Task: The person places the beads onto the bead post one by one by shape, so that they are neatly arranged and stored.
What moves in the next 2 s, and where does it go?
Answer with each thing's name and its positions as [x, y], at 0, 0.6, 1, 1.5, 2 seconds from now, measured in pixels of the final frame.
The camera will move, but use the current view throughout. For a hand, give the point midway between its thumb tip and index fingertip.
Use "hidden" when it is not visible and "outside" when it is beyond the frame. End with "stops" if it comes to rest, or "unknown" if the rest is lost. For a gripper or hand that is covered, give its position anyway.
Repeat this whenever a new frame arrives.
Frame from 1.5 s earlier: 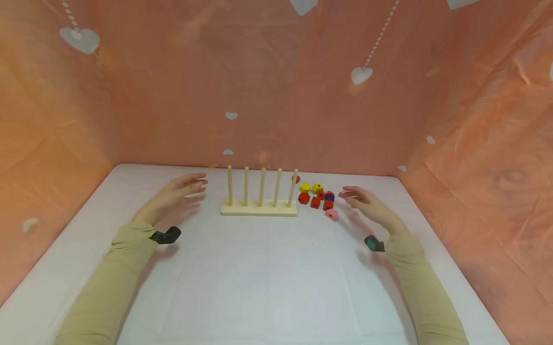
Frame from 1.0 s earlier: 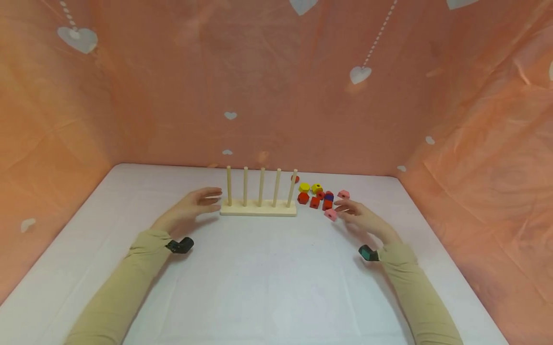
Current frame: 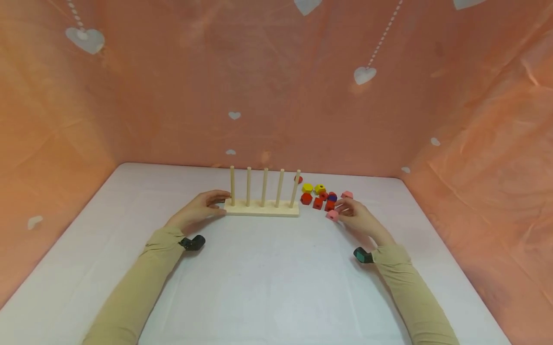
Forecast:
pink wooden bead: [333, 216] [329, 217] [328, 214] [324, 196] [312, 171]
right hand: [331, 212] [328, 216] [326, 215] [322, 198] [310, 173]

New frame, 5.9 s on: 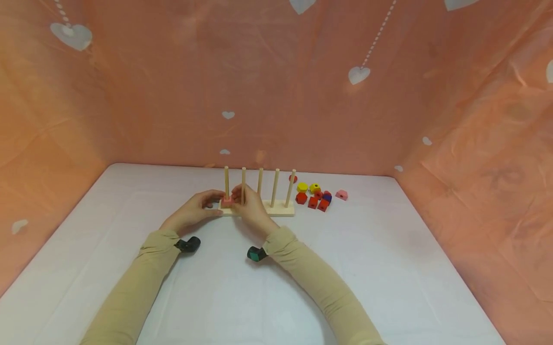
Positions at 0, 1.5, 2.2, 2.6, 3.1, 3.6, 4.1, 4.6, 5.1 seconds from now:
right hand: [229, 199] [247, 204] [298, 195] [337, 188] [347, 192] [342, 194] [341, 194] stops

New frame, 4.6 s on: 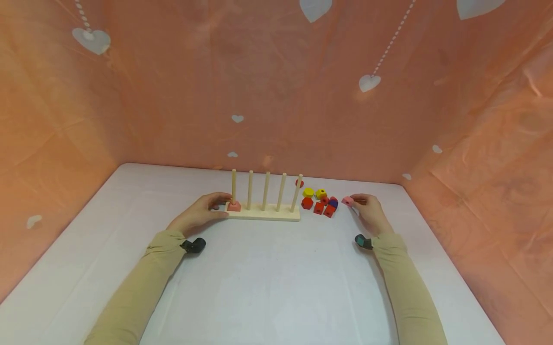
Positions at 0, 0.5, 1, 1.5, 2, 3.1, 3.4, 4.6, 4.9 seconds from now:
pink wooden bead: [347, 200] [347, 202] [347, 203] [347, 195] [331, 176] [262, 167] [249, 170] [235, 169] [234, 175]
right hand: [347, 200] [345, 202] [345, 202] [346, 195] [330, 178] [262, 167] [249, 170] [233, 168] [231, 173]

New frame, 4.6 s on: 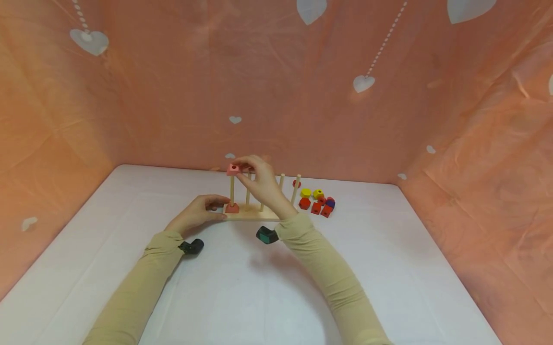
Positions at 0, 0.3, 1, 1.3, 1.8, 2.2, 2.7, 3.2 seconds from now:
pink wooden bead: [232, 169] [231, 175] [231, 185] [232, 195] [231, 203] stops
right hand: [231, 168] [228, 173] [231, 180] [232, 189] [233, 199] [234, 200] [242, 202] [259, 210]

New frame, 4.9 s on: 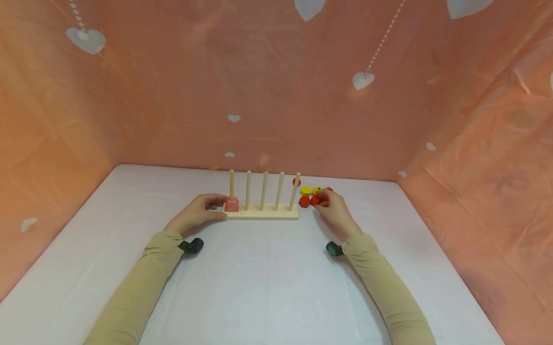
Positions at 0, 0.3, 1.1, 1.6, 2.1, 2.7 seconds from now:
orange-red cube bead: [315, 200] [314, 201] [317, 205] [317, 189] [308, 160] [264, 159]
right hand: [312, 200] [310, 202] [313, 204] [313, 187] [304, 161] [261, 159]

